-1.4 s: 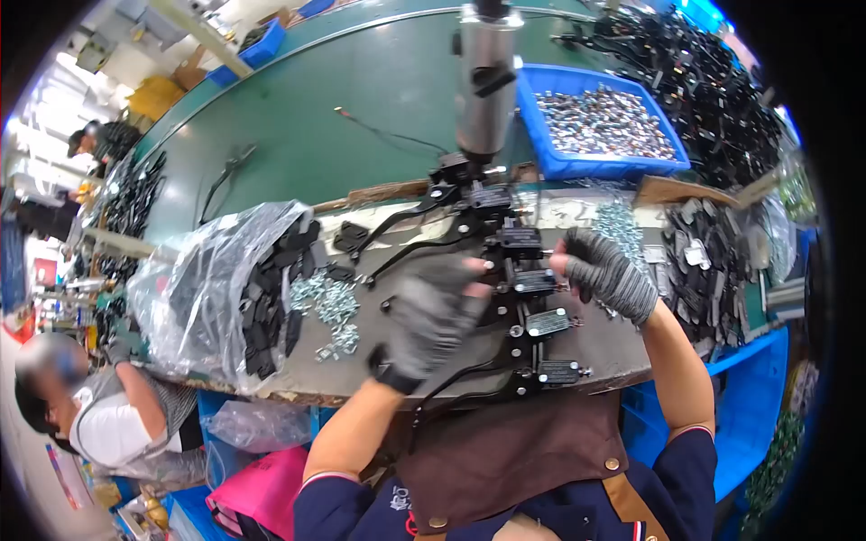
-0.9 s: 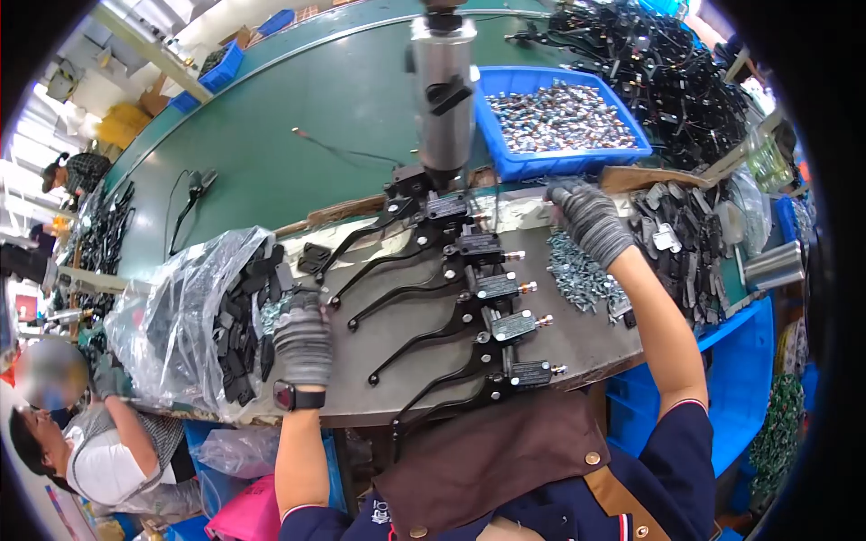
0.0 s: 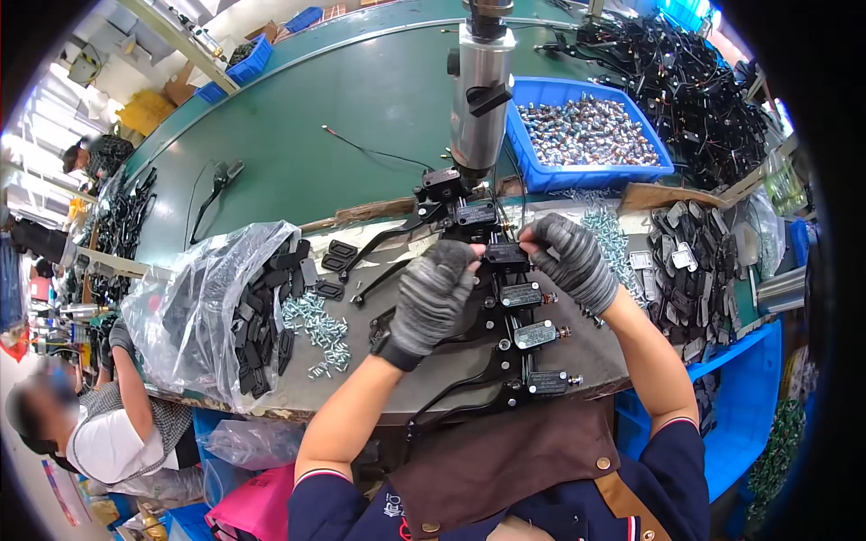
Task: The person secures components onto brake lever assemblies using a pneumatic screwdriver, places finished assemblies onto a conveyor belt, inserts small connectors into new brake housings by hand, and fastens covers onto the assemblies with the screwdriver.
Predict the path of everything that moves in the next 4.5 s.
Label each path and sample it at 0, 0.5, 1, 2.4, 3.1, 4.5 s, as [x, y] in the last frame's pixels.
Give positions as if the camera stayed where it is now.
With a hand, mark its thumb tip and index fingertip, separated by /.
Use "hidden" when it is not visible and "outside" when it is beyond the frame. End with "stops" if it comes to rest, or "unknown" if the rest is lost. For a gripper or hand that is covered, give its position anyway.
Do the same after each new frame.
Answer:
left hand: [476, 263]/[477, 252] [496, 264]/[498, 252] [392, 275]/[392, 265] [465, 217]/[464, 208] [462, 226]/[457, 210] [335, 310]/[334, 303]
right hand: [526, 247]/[530, 237] [533, 268]/[529, 247] [563, 241]/[565, 220] [493, 206]/[492, 194] [506, 223]/[494, 206] [578, 214]/[583, 206]

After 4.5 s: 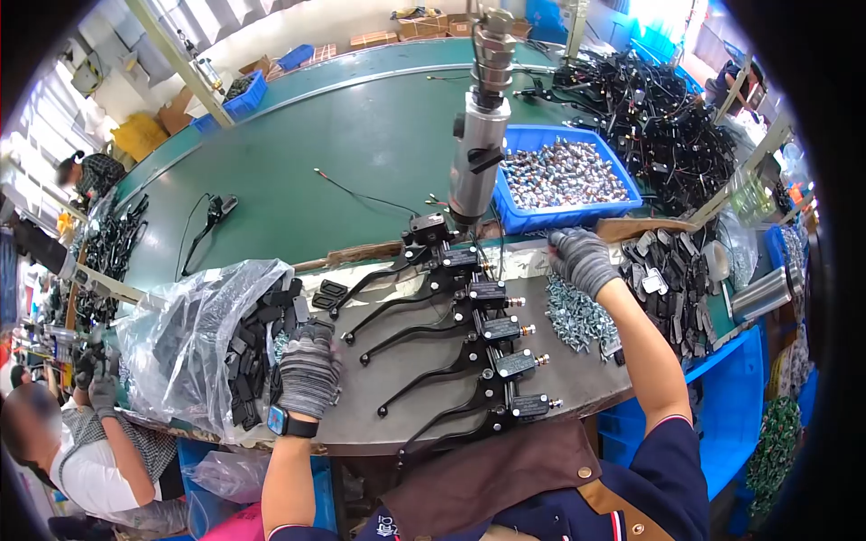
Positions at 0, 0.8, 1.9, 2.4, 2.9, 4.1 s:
silver pneumatic screwdriver: [479, 160] [479, 160] [479, 160] [479, 160] [479, 160] [427, 119]
left hand: [327, 344]/[327, 338] [407, 226]/[406, 222] [414, 235]/[408, 225] [413, 235]/[406, 224] [418, 235]/[411, 223] [421, 238]/[416, 226]
right hand: [552, 252]/[556, 243] [510, 270]/[502, 257] [439, 210]/[438, 206] [451, 223]/[444, 209] [453, 218]/[448, 195] [396, 116]/[406, 122]

